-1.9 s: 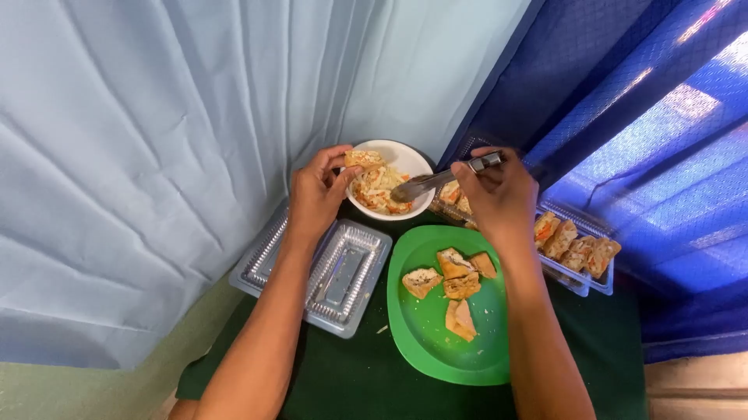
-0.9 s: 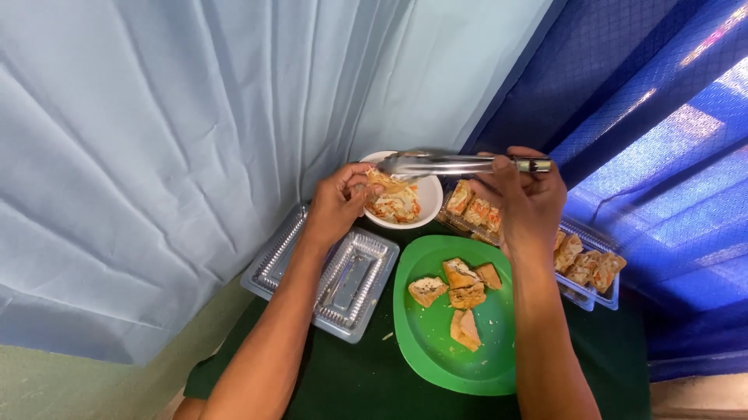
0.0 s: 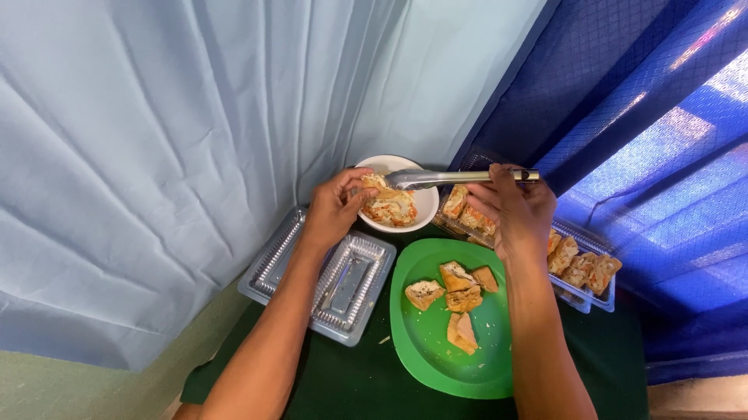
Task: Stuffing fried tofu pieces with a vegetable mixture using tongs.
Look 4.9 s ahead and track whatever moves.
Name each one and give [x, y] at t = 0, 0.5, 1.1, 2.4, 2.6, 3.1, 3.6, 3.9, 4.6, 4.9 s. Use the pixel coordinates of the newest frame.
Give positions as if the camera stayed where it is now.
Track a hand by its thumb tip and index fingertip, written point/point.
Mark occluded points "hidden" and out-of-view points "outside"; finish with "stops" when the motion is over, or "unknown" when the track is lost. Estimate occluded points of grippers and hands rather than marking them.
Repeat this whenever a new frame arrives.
metal tongs: [460, 177] [455, 176] [457, 173] [382, 204] stops
right hand: [497, 165]/[498, 172] [497, 162]/[498, 170] [499, 164]/[498, 168] [398, 189]/[398, 185] [397, 186]/[396, 181] [389, 178]/[393, 179] [394, 174]/[393, 178] [395, 178]/[389, 160] [389, 192]/[387, 167] [410, 177]/[408, 173]

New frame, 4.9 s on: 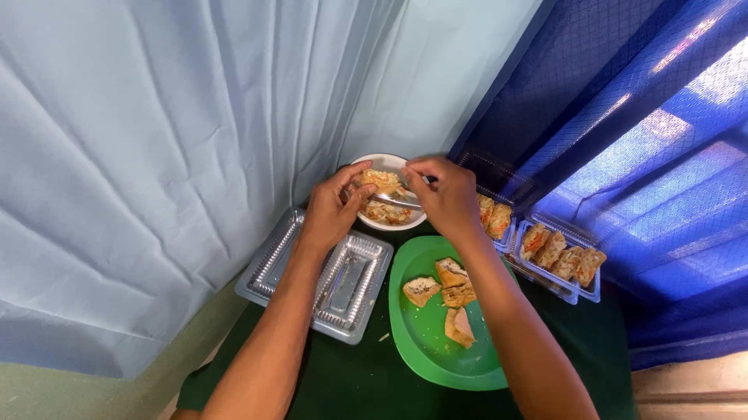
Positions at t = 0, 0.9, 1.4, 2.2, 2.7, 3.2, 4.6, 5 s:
metal tongs: [409, 204] [417, 161] [443, 178] [463, 156] [455, 167] [455, 164] [423, 217] [423, 217]
fried tofu piece: [382, 182] [367, 169] [372, 173] [380, 185] [376, 183] [378, 184] [370, 248] [379, 269]
left hand: [374, 189]/[370, 165] [364, 179]/[353, 155] [369, 183]/[358, 157] [374, 197]/[370, 172] [372, 193]/[368, 171] [374, 195]/[369, 171] [362, 258]/[362, 232] [370, 277]/[373, 251]
right hand: [407, 176]/[404, 172] [406, 154]/[431, 142] [433, 175]/[453, 175] [467, 150]/[479, 145] [478, 156]/[477, 165] [483, 150]/[480, 161] [435, 270]/[434, 246] [381, 287]/[393, 251]

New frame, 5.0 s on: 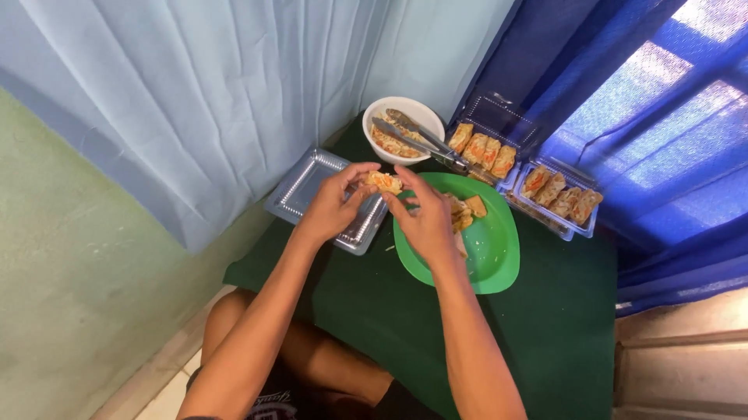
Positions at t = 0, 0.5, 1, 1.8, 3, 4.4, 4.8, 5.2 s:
fried tofu piece: [383, 183] [372, 183] [373, 174] [376, 173] [396, 170] [377, 165] [370, 160] [370, 159]
left hand: [376, 191]/[380, 169] [328, 197]/[341, 173] [327, 192]/[338, 171] [333, 191]/[344, 164] [321, 187]/[344, 185] [371, 179]/[374, 149] [372, 173]/[376, 150] [369, 173]/[372, 149]
right hand: [384, 197]/[396, 166] [378, 197]/[381, 179] [377, 190]/[381, 171] [379, 190]/[386, 172] [395, 185]/[404, 170] [376, 173]/[381, 155] [379, 172]/[373, 154] [379, 163]/[375, 152]

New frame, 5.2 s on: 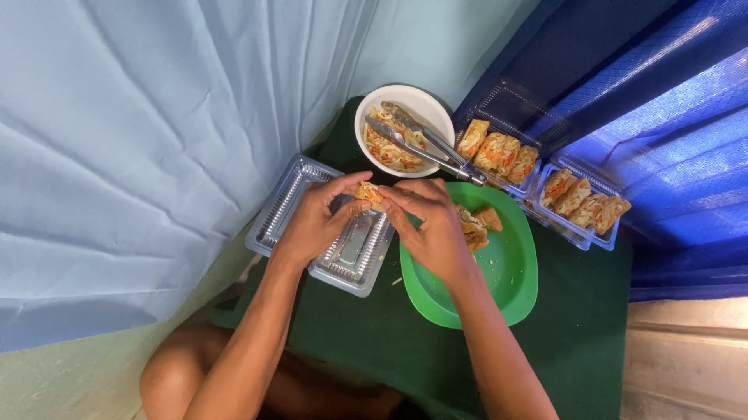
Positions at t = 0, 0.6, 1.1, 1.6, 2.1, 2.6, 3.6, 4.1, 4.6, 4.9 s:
fried tofu piece: hidden hidden hidden hidden hidden hidden [445, 235] [463, 237] [449, 234] [445, 218]
left hand: [369, 208]/[370, 178] [370, 212]/[373, 187] [358, 209]/[366, 187] [357, 211]/[365, 185] [357, 208]/[366, 182] [358, 212]/[365, 172] [445, 256]/[437, 232] [444, 243]/[458, 241] [441, 247]/[452, 217] [431, 235]/[433, 203]
right hand: [383, 204]/[376, 191] [376, 201]/[381, 195] [390, 192]/[385, 188] [376, 221]/[377, 201] [371, 221]/[380, 202] [372, 220]/[386, 201] [523, 219]/[521, 208] [468, 237]/[464, 227] [448, 234]/[450, 224] [477, 227]/[474, 223]

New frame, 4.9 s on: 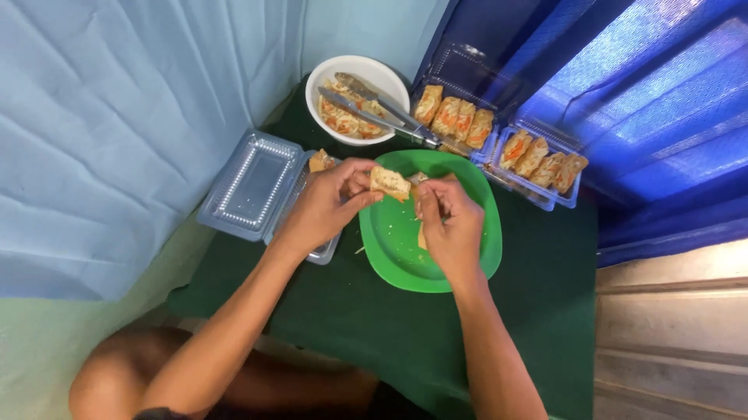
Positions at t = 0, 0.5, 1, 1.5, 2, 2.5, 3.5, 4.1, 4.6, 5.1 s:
metal tongs: [382, 114] [382, 114] [382, 114] [382, 114] [382, 114] [382, 114] [378, 117] [376, 87] [385, 99] [380, 83]
fried tofu piece: [390, 183] [396, 185] [412, 199] [401, 200] [407, 198] [402, 197] [299, 114] [311, 80] stops
left hand: [378, 201]/[377, 168] [386, 208]/[382, 174] [398, 211]/[405, 182] [395, 203]/[391, 186] [402, 230]/[403, 165] [395, 218]/[404, 175] [294, 136]/[275, 104] [304, 100]/[287, 69] stops
right hand: [423, 191]/[419, 186] [400, 201]/[395, 197] [411, 196]/[416, 191] [411, 193]/[413, 186] [411, 193]/[415, 189] [412, 196]/[417, 180] [405, 148]/[400, 117] [367, 69]/[387, 63] [365, 90]/[388, 83] [368, 68]/[385, 67]

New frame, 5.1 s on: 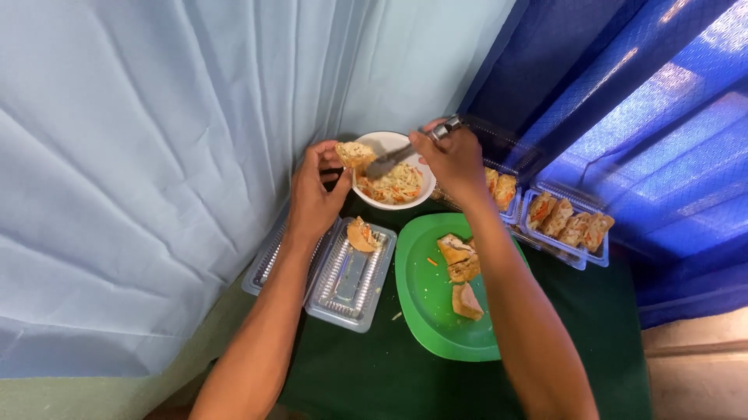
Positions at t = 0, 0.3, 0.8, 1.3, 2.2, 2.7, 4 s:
metal tongs: [411, 148] [442, 147] [422, 159] [442, 156] [459, 148] [448, 151] [431, 165]
right hand: [407, 139]/[419, 137] [433, 139]/[454, 132] [418, 151]/[435, 151] [438, 152]/[452, 146] [475, 135]/[483, 134] [459, 139]/[468, 134] [431, 161]/[442, 157]

